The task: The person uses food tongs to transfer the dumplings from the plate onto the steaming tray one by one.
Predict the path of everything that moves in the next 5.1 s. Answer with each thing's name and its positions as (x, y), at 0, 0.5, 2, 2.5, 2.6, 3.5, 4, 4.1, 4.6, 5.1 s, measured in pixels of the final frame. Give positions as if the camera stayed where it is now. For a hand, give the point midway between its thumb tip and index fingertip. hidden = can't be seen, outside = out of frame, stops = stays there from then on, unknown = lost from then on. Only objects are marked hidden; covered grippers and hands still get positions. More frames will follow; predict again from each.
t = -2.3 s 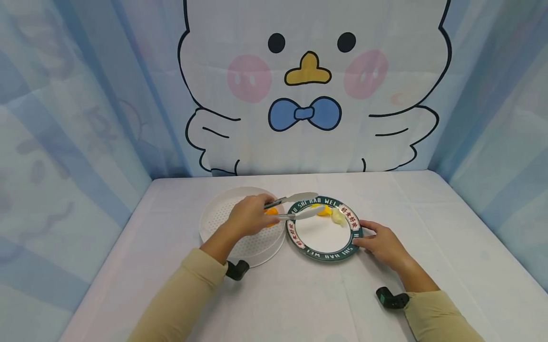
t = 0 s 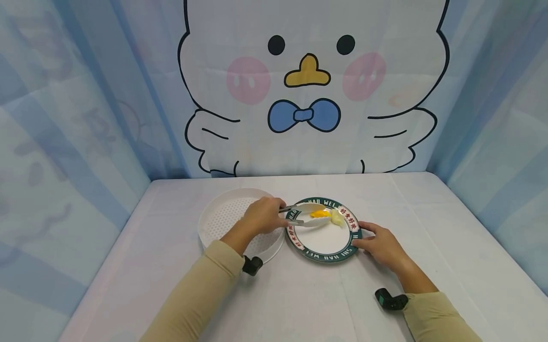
metal food tongs: (299, 216) (298, 215) (231, 202) (225, 209) (226, 209) (234, 207) (259, 209) (264, 209) (282, 211) (293, 210)
yellow dumpling: (320, 214) (321, 212) (259, 192) (253, 200) (253, 201) (259, 217) stops
left hand: (289, 215) (287, 215) (223, 206) (216, 212) (216, 213) (224, 211) (248, 211) (253, 212) (271, 213) (280, 211)

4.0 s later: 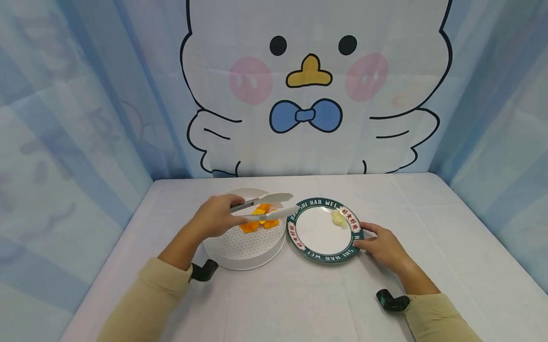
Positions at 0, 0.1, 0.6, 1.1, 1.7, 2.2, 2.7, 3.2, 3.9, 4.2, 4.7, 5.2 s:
metal food tongs: (260, 209) (266, 209) (284, 211) (294, 211) (306, 211) (310, 212) (310, 216) (307, 218) (298, 211) (286, 208) (254, 204) (226, 206)
pale cream dumpling: (338, 219) (338, 219) (338, 219) (338, 219) (338, 219) (338, 219) (338, 219) (339, 219) (332, 213) (320, 207) (292, 201) (264, 199)
left hand: (249, 211) (254, 212) (273, 213) (282, 211) (294, 211) (298, 210) (298, 214) (296, 216) (285, 211) (275, 210) (244, 208) (214, 210)

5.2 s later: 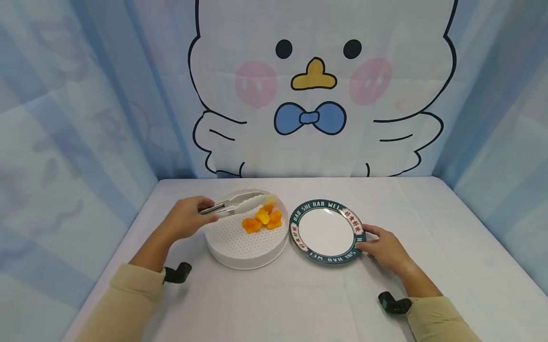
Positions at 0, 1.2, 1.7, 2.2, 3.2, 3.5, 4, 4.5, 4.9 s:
metal food tongs: (230, 206) (225, 208) (226, 208) (231, 201) (269, 215) (278, 224) (294, 239) (299, 251) (299, 252)
pale cream dumpling: (268, 199) (259, 203) stops
left hand: (219, 209) (216, 213) (215, 210) (220, 206) (259, 226) (269, 233) (284, 248) (290, 260) (290, 265)

